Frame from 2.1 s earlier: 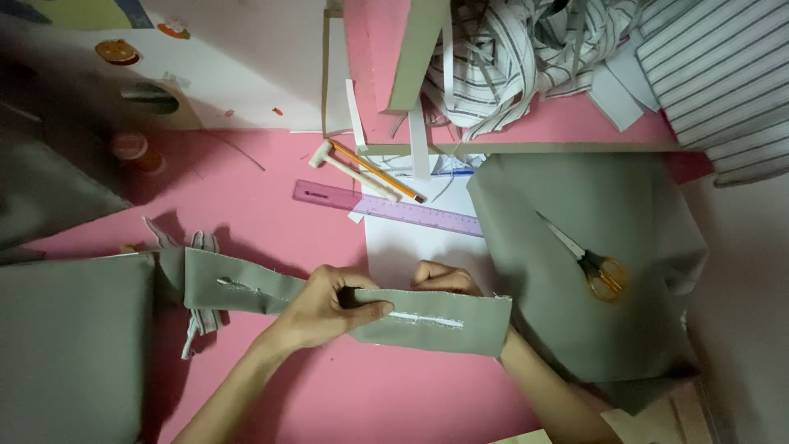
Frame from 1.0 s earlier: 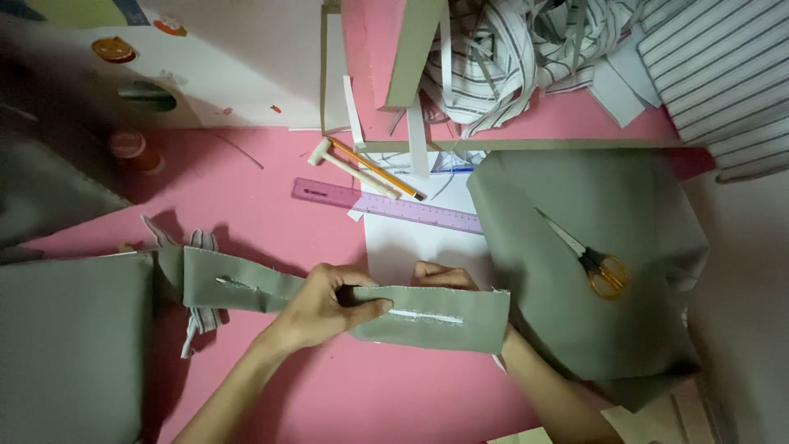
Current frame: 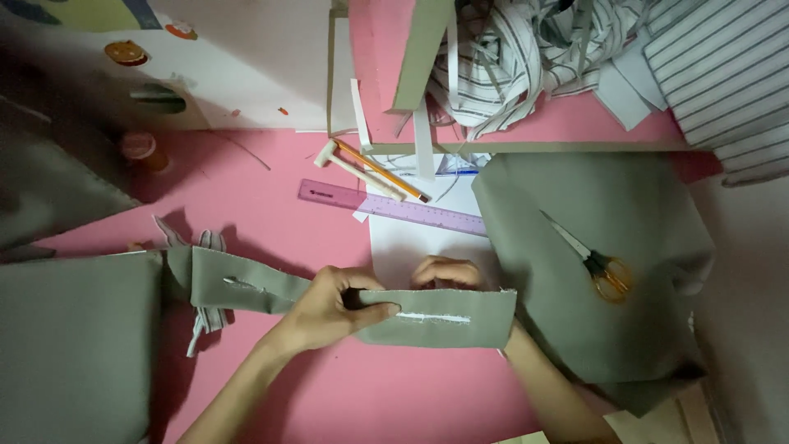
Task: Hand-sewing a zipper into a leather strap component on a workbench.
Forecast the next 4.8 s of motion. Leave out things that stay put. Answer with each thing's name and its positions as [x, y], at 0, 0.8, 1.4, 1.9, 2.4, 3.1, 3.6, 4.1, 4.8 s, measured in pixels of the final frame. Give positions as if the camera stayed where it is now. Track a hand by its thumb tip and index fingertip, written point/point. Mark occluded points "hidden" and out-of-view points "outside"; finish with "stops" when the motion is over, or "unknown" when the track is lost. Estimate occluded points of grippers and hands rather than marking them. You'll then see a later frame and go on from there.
green leather strap with zipper: [355, 306] [344, 303] [346, 306] [344, 310] [345, 309] [340, 302] stops
sewing needle with thread: hidden [409, 300] [475, 257] [522, 226] hidden hidden hidden hidden [402, 301]
left hand: [386, 317]/[385, 317] [394, 301]/[392, 307] [389, 307]/[385, 311] [383, 317]/[384, 317] [384, 314]/[384, 316] [382, 293]/[373, 304] [380, 293]/[382, 288] [382, 308]/[388, 293] [376, 294]/[360, 305]
right hand: [421, 293]/[413, 297] [423, 310]/[419, 303] [420, 310]/[432, 258] [530, 226]/[525, 225] [530, 211]/[536, 200] [512, 324]/[515, 333] unknown

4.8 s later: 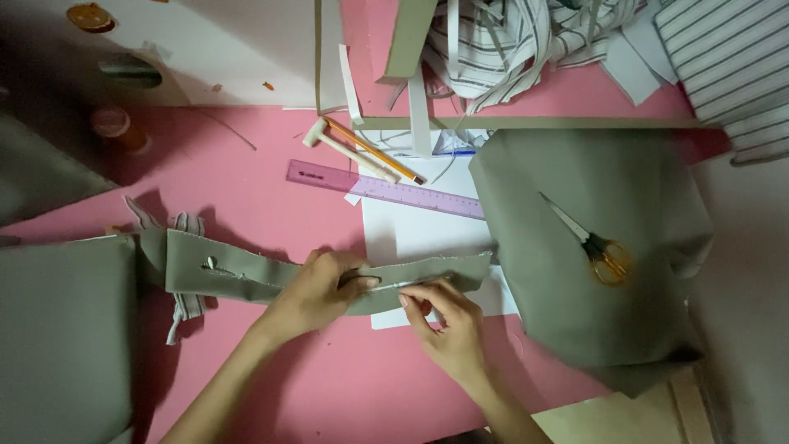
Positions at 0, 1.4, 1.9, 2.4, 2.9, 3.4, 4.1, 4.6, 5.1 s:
green leather strap with zipper: [330, 289] [334, 291] [334, 296] [335, 287] [336, 299] [336, 301] stops
left hand: [371, 281]/[354, 293] [382, 286]/[342, 294] [358, 301]/[365, 315] [381, 292]/[366, 302] [380, 295]/[386, 299] [379, 301]/[383, 304] [381, 295]/[377, 297] [380, 294]/[372, 302] [381, 305]/[373, 310]
right hand: [405, 297]/[402, 296] [407, 298]/[400, 292] [416, 302]/[399, 299] [408, 303]/[406, 302] [435, 282]/[433, 272] [400, 287]/[398, 288] [727, 199]/[737, 208] [788, 231]/[779, 229] [716, 203]/[717, 199]

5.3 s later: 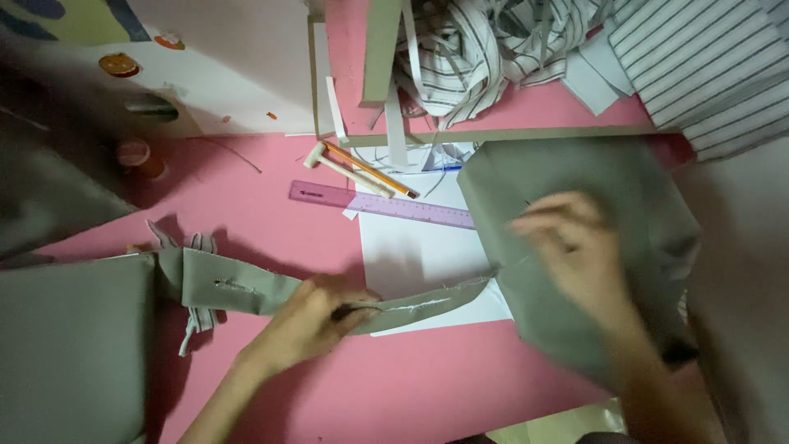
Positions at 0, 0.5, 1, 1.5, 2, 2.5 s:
left hand: [372, 314]/[380, 305] [361, 339]/[373, 327] [364, 333]/[374, 325] [363, 333]/[373, 325] [381, 317]/[373, 315] [379, 307]/[382, 301]
right hand: [532, 230]/[517, 229] [424, 299]/[406, 312] [416, 296]/[399, 314] [415, 299]/[396, 313] [404, 294]/[397, 302] [417, 288]/[397, 296]

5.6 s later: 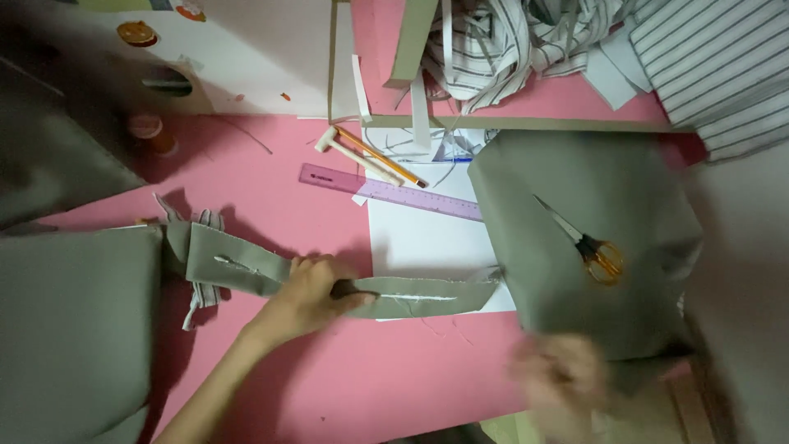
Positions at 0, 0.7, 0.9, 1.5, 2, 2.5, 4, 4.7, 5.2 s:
green leather strap with zipper: [343, 294] [338, 274] [340, 277] [338, 276] [338, 276] [338, 278] [343, 287] stops
left hand: [368, 297]/[339, 293] [366, 274]/[346, 280] [376, 271]/[372, 276] [376, 272]/[357, 275] [368, 270]/[370, 278] [370, 278]/[366, 284] [382, 286]/[379, 296] [370, 287]/[370, 290] [372, 283]/[366, 287]
right hand: [451, 418]/[451, 423] [396, 286]/[395, 288] [397, 285]/[397, 290] [399, 287]/[397, 292] [398, 286]/[397, 289] [398, 288]/[395, 289] [406, 264]/[407, 259] [623, 181]/[616, 179] [755, 185]/[749, 189]

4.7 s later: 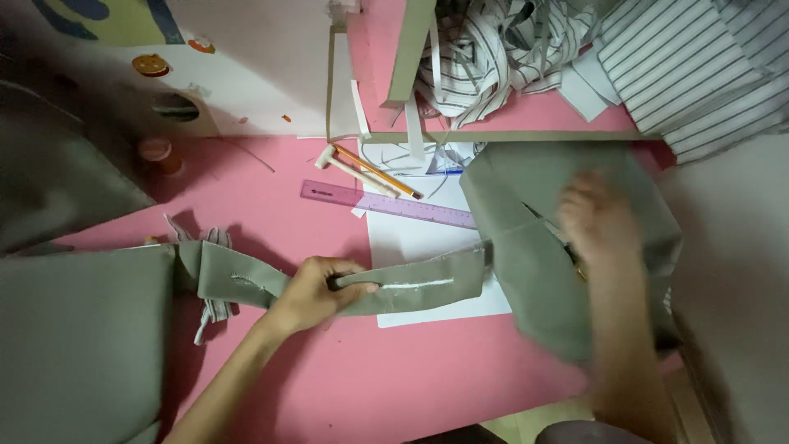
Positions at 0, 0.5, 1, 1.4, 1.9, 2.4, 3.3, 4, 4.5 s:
green leather strap with zipper: [341, 294] [340, 293] [343, 299] [344, 316] [343, 315] [342, 306] [353, 298] stops
left hand: [372, 291]/[372, 294] [374, 287]/[367, 290] [371, 300]/[370, 295] [368, 326]/[375, 322] [367, 327]/[376, 322] [375, 316]/[381, 309] [381, 303]/[387, 294] [371, 302]/[362, 311] [374, 301]/[367, 310]
right hand: [603, 184]/[595, 182] [720, 183]/[715, 187] [577, 184]/[575, 173] [419, 298]/[402, 305] [421, 293]/[400, 307] [406, 292]/[398, 304] [393, 293]/[399, 293] [402, 287]/[396, 297] [406, 289]/[388, 297]

